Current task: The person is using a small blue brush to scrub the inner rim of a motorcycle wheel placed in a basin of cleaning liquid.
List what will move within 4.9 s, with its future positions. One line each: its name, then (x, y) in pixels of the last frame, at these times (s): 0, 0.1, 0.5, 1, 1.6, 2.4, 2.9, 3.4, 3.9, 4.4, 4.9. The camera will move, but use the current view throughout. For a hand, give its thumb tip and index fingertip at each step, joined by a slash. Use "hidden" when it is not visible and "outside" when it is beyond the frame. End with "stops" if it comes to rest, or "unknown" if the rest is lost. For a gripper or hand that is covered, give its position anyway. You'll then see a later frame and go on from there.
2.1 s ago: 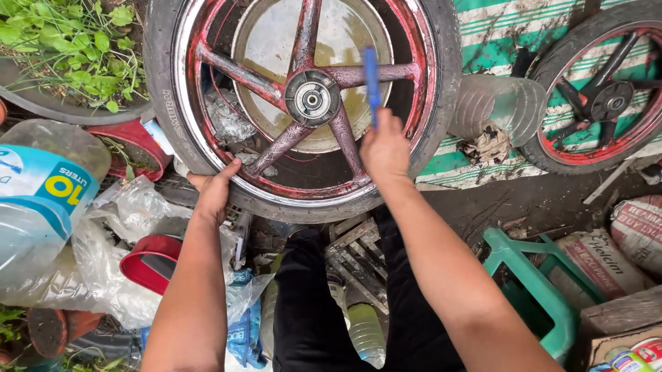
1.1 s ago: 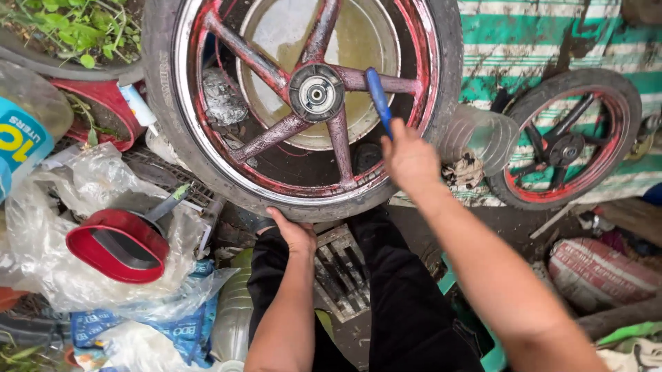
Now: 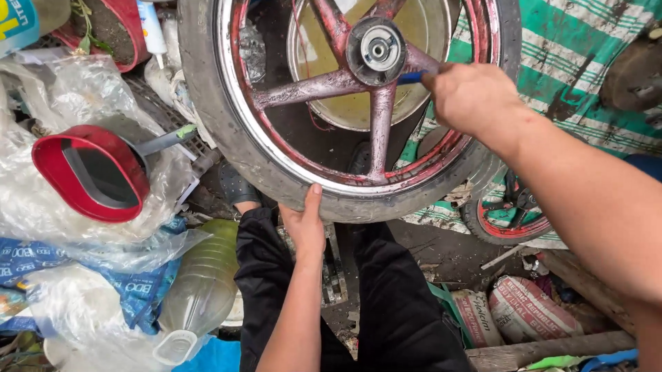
red five-spoke motorcycle wheel: (364, 52) (363, 51) (365, 47) (365, 47) (364, 46) (367, 43) (366, 40) (370, 41) (372, 38) (371, 46) (363, 45)
small blue brush: (416, 76) (429, 85) (436, 82) (428, 66) (419, 71) (426, 73) (465, 89) (478, 95) (454, 95) (478, 83) outside
left hand: (316, 187)/(275, 203) (315, 186)/(272, 202) (314, 183)/(274, 200) (317, 184)/(274, 196) (323, 185)/(279, 203) (325, 185)/(280, 197) (319, 184)/(274, 205) (332, 188)/(283, 197) (336, 190)/(283, 189) (316, 173)/(287, 169) (282, 171)/(264, 169)
right hand: (446, 92)/(442, 94) (472, 104)/(443, 88) (492, 107)/(453, 86) (473, 80)/(450, 77) (442, 83)/(457, 80) (447, 92)/(445, 85) (494, 101)/(510, 117) (506, 102)/(511, 103) (475, 110)/(477, 107) (507, 119)/(502, 90) (463, 19)/outside

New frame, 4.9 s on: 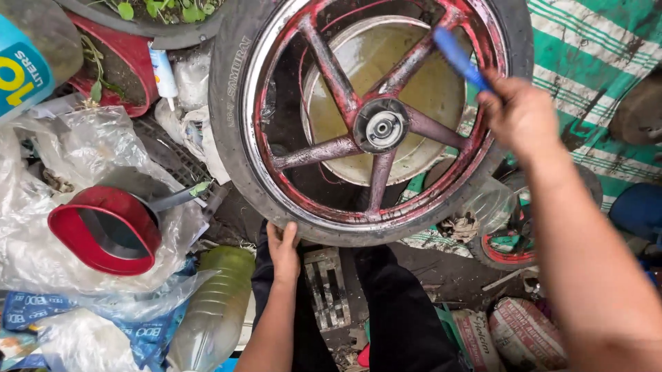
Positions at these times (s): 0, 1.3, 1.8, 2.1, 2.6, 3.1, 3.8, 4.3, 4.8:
small blue brush: (462, 62) (450, 50) (390, 95) (413, 101) (400, 101) (407, 105) (434, 55) (421, 75) (453, 30)
left hand: (291, 224)/(272, 215) (204, 195)/(193, 187) (240, 147)/(208, 148) (261, 184)/(211, 155) (261, 180)/(211, 158) (257, 180)/(208, 160) (264, 182)/(207, 155) (265, 185)/(202, 158) (265, 177)/(221, 156)
right hand: (478, 97)/(483, 76) (496, 57)/(477, 41) (427, 106)/(414, 96) (448, 112)/(432, 99) (427, 123)/(417, 107) (423, 141)/(420, 118) (465, 98)/(463, 102) (452, 110)/(444, 83) (473, 67)/(474, 41)

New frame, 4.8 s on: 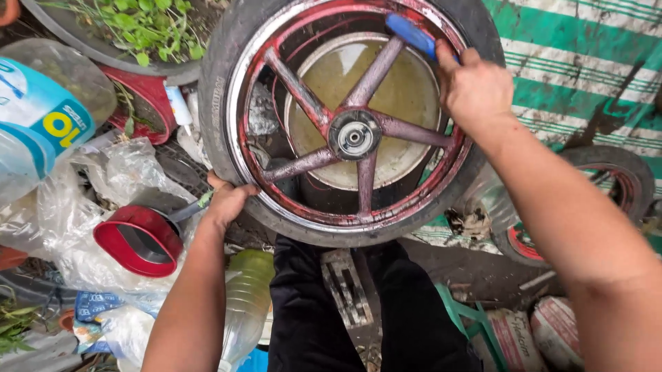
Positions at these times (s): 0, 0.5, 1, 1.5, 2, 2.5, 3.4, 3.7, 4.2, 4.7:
red five-spoke motorcycle wheel: (354, 119) (353, 119) (354, 119) (356, 126) (374, 130) stops
small blue brush: (415, 37) (427, 52) (403, 49) (367, 104) (385, 109) (380, 117) (382, 91) (367, 113) (411, 57) (376, 100)
left hand: (256, 188)/(221, 173) (258, 191)/(212, 174) (230, 173)/(232, 173) (264, 201)/(242, 210) (284, 209)/(257, 210) (273, 196)/(253, 201) (259, 193)/(249, 200) (260, 194)/(248, 199) (261, 193)/(250, 198) (268, 199)/(256, 202)
right hand: (440, 69)/(438, 44) (454, 88)/(454, 60) (447, 72)/(439, 65) (423, 104)/(428, 103) (409, 93)/(428, 91) (411, 117)/(424, 118) (411, 88)/(424, 90) (396, 104)/(412, 113) (417, 48)/(443, 29) (391, 94)/(422, 92)

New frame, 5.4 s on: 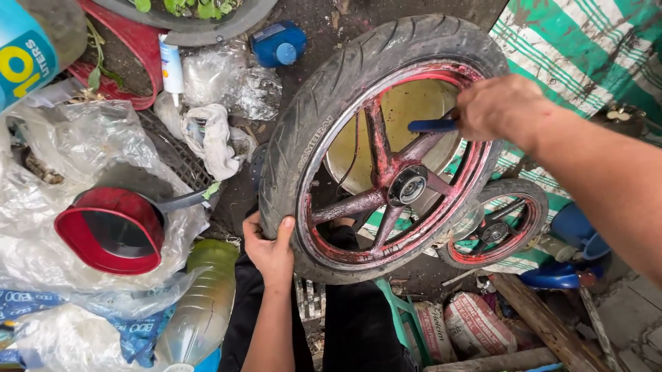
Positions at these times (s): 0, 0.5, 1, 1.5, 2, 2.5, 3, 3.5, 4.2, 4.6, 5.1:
red five-spoke motorcycle wheel: (389, 157) (390, 152) (381, 142) (364, 139) (377, 146) (368, 151) (374, 156) (362, 147) (361, 145) (353, 136) (354, 132)
small blue brush: (434, 125) (438, 161) (409, 168) (420, 151) (425, 141) (438, 149) (445, 145) (434, 123) (437, 89) (424, 117) (440, 77)
left hand: (288, 218)/(267, 214) (269, 196)/(255, 197) (282, 159)/(250, 165) (315, 243)/(312, 246) (345, 248)/(336, 244) (311, 283)/(321, 267) (314, 281)/(324, 261) (305, 276)/(318, 254) (315, 268)/(324, 251) (319, 260)/(323, 253) (323, 259)/(323, 254)
right hand: (462, 126)/(486, 129) (453, 197)/(442, 175) (418, 161)/(406, 154) (413, 166)/(404, 175) (417, 161)/(399, 166) (422, 167)/(415, 170) (430, 162)/(419, 162) (418, 144)/(407, 151) (423, 123)/(410, 103) (429, 117)/(423, 117) (444, 71)/(433, 77)

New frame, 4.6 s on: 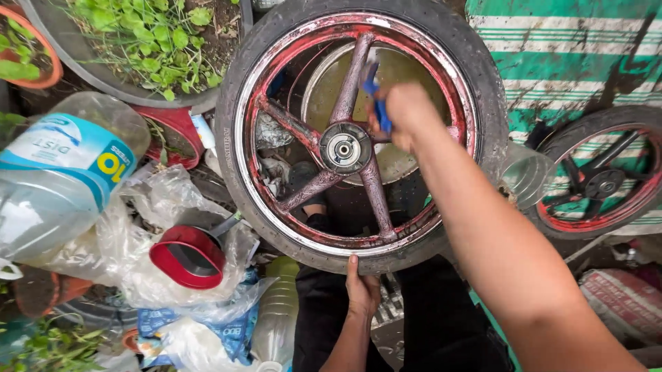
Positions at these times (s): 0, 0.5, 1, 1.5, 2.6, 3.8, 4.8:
red five-spoke motorcycle wheel: (356, 136) (359, 132) (358, 133) (363, 127) (370, 117) (379, 117) (383, 117)
small blue brush: (378, 99) (394, 55) (399, 53) (374, 87) (366, 154) (352, 142) (304, 116)
left hand: (354, 256)/(361, 249) (361, 255)/(366, 251) (362, 252)/(366, 250) (373, 245)/(377, 266) (298, 206)/(287, 203) (330, 227)/(312, 219) (340, 226)/(310, 212)
right hand: (384, 97)/(376, 100) (395, 49)/(388, 59) (396, 45)/(392, 56) (382, 118)/(374, 106) (386, 190)/(383, 165) (358, 183)/(362, 161) (318, 149)/(316, 139)

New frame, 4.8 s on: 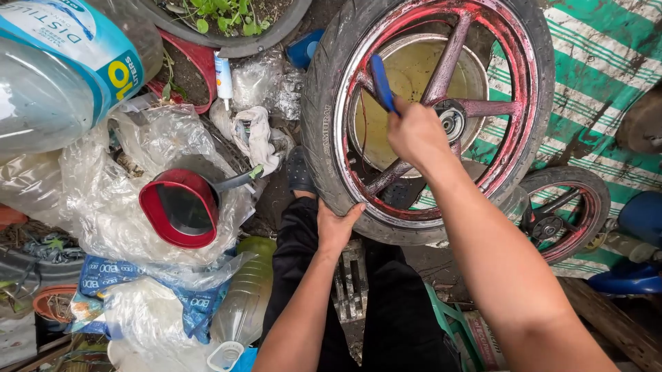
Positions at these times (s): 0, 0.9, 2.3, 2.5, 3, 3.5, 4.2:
small blue brush: (383, 85) (402, 76) (382, 103) (380, 100) (383, 96) (421, 142) (418, 138)
left hand: (364, 206)/(329, 188) (369, 215)/(336, 205) (380, 213)/(345, 200) (372, 207)/(338, 193) (363, 201)/(327, 185) (363, 194)/(326, 178) (360, 200)/(326, 183)
right hand: (388, 120)/(382, 112) (407, 116)/(403, 99) (372, 139)/(380, 124) (370, 140)/(379, 120) (390, 139)/(394, 118) (413, 177)/(424, 157) (418, 177)/(426, 151)

